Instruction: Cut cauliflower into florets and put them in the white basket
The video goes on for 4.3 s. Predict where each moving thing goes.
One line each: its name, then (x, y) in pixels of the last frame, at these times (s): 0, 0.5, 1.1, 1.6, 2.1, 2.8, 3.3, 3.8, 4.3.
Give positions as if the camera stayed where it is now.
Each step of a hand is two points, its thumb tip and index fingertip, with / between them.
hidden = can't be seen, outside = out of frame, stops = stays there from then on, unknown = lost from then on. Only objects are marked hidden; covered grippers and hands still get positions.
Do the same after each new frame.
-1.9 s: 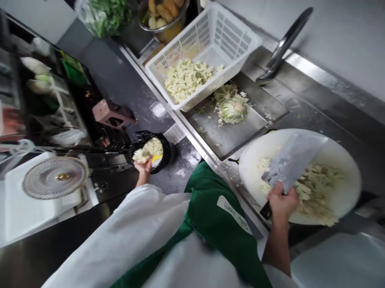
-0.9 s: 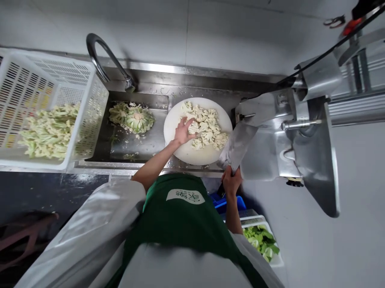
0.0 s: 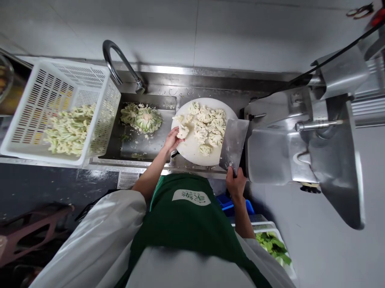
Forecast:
steel cleaver: (233, 146) (191, 154) (198, 146) (198, 146) (193, 148) (188, 145) (194, 141) (189, 144) (190, 144)
cauliflower floret: (182, 132) (163, 132) (183, 139) (183, 146) (184, 145) (184, 145) (184, 143) (183, 143) (181, 144)
left hand: (180, 130)/(181, 129) (161, 134)/(158, 132) (183, 145)/(180, 144) (183, 149)/(183, 146) (185, 149)/(186, 147) (186, 148)/(186, 147) (183, 147)/(182, 145) (182, 146)/(183, 143) (180, 147)/(179, 147)
right hand: (230, 168)/(230, 172) (204, 170)/(205, 172) (205, 164)/(206, 163) (205, 164)/(206, 163) (206, 170)/(204, 166) (202, 166)/(199, 160) (202, 159)/(204, 160) (202, 162)/(203, 162) (201, 159)/(202, 159)

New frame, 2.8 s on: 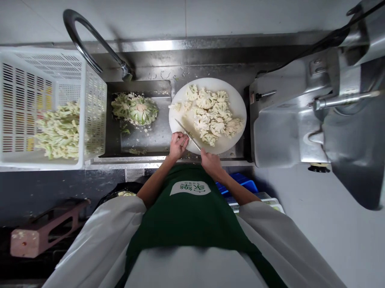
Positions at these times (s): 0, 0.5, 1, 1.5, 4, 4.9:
small cauliflower floret: (176, 106) (176, 106) (176, 106) (176, 106) hidden (181, 128)
left hand: (188, 140)/(188, 139) (184, 140)/(183, 137) (183, 138)/(184, 135) (181, 140)/(179, 139) unknown
right hand: (206, 158)/(203, 151) (206, 150)/(208, 150) (207, 154)/(207, 153) (205, 150)/(206, 149) (206, 153)/(207, 154) (205, 149)/(206, 150)

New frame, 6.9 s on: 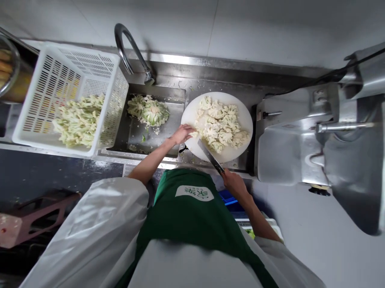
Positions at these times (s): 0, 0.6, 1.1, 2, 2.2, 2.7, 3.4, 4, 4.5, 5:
steel cleaver: (210, 156) (202, 145) (208, 147) (199, 143) (196, 135) (202, 137) (195, 139) (218, 140) (203, 143) (204, 142)
small cauliflower floret: hidden hidden (198, 113) (187, 131) (187, 133) (191, 134) (189, 134) (188, 127) hidden hidden
large cauliflower floret: hidden hidden hidden hidden hidden hidden hidden hidden (207, 102) (198, 112)
left hand: (192, 137)/(196, 133) (69, 113)/(53, 110) (194, 116)/(200, 110) (191, 132)/(190, 131) (187, 134)/(186, 134) (190, 135)/(190, 134) (190, 137)/(192, 137) (189, 128)/(189, 125) (76, 109)/(59, 103) unknown
right hand: (223, 174)/(225, 175) (212, 162)/(214, 165) (215, 165)/(216, 168) (210, 160)/(209, 159) (207, 153)/(207, 152) (211, 155)/(212, 158) (205, 159)/(204, 157) (223, 163)/(224, 165) (212, 159)/(213, 161) (212, 159)/(213, 161)

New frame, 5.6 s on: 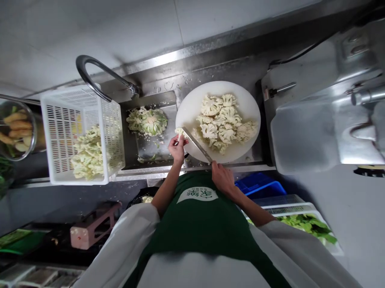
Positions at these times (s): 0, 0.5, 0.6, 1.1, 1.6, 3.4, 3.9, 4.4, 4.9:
steel cleaver: (197, 145) (196, 144) (194, 143) (186, 140) (200, 138) (188, 142) (163, 153) (171, 150) (192, 142)
large cauliflower floret: (180, 133) (182, 140) (182, 140) (182, 142) (176, 141) (164, 144) (167, 141) (170, 139) (167, 143)
left hand: (182, 135)/(180, 136) (185, 136)/(182, 139) (185, 137)/(182, 139) (185, 140)/(184, 142) (173, 147)/(172, 143) (165, 146)/(165, 151) unknown
right hand: (216, 169)/(213, 166) (216, 168)/(212, 163) (214, 165)/(211, 160) (208, 162)/(206, 155) (217, 162)/(215, 157) (208, 164)/(204, 151) (195, 168)/(185, 157) (201, 165)/(192, 154) (207, 162)/(206, 159)

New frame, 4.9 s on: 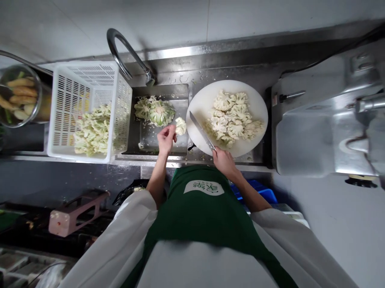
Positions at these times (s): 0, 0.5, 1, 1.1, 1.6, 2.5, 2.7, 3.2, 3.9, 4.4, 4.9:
steel cleaver: (202, 131) (213, 132) (197, 120) (197, 121) (200, 124) (196, 128) (198, 127) (221, 125) (229, 126) (208, 119) (200, 127)
large cauliflower floret: (180, 126) (203, 129) (200, 133) (200, 134) (197, 133) (193, 132) (192, 133) (142, 120) hidden hidden hidden
cut cauliflower piece: hidden hidden hidden hidden hidden hidden hidden (207, 125) (202, 126) (199, 133) (198, 137)
left hand: (176, 126)/(174, 129) (203, 135)/(199, 131) (202, 136)/(201, 135) (202, 135)/(201, 135) (201, 136)/(197, 133) (193, 133)/(194, 133) (195, 134)/(194, 130) (147, 119)/(144, 115) (200, 129)/(201, 125) (201, 137)/(200, 135) (200, 137)/(200, 135)
right hand: (214, 152)/(213, 151) (222, 152)/(223, 153) (210, 145)/(211, 146) (210, 145)/(211, 145) (211, 144)/(211, 144) (207, 144)/(207, 145) (210, 144)/(211, 146) (229, 150)/(229, 153) (231, 151)/(231, 154) (217, 144)/(217, 146) (210, 144)/(211, 145)

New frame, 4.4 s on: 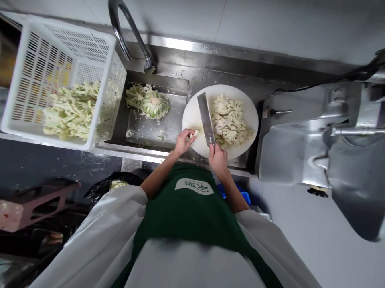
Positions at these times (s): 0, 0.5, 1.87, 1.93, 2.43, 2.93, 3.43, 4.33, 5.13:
steel cleaver: (206, 120) (197, 126) (199, 119) (209, 118) (214, 129) (200, 139) (201, 140) (200, 119) (200, 117)
cut cauliflower piece: (196, 133) (193, 136) (192, 134) (195, 134) (134, 112) hidden hidden hidden hidden
cauliflower floret: hidden hidden hidden hidden hidden hidden (212, 112) (197, 137) (196, 137)
left hand: (197, 137)/(195, 135) (195, 137)/(195, 134) (195, 137)/(194, 134) (199, 138)/(196, 131) (141, 108)/(141, 112) (77, 89)/(61, 88) (211, 115)/(214, 114) (194, 139)/(191, 138) (196, 144)/(193, 138)
right hand: (211, 146)/(210, 148) (204, 144)/(205, 146) (206, 142)/(206, 143) (212, 141)/(211, 141) (219, 154)/(219, 156) (209, 156)/(210, 158) (210, 160)/(210, 160) (207, 144)/(207, 145) (207, 140)/(207, 141)

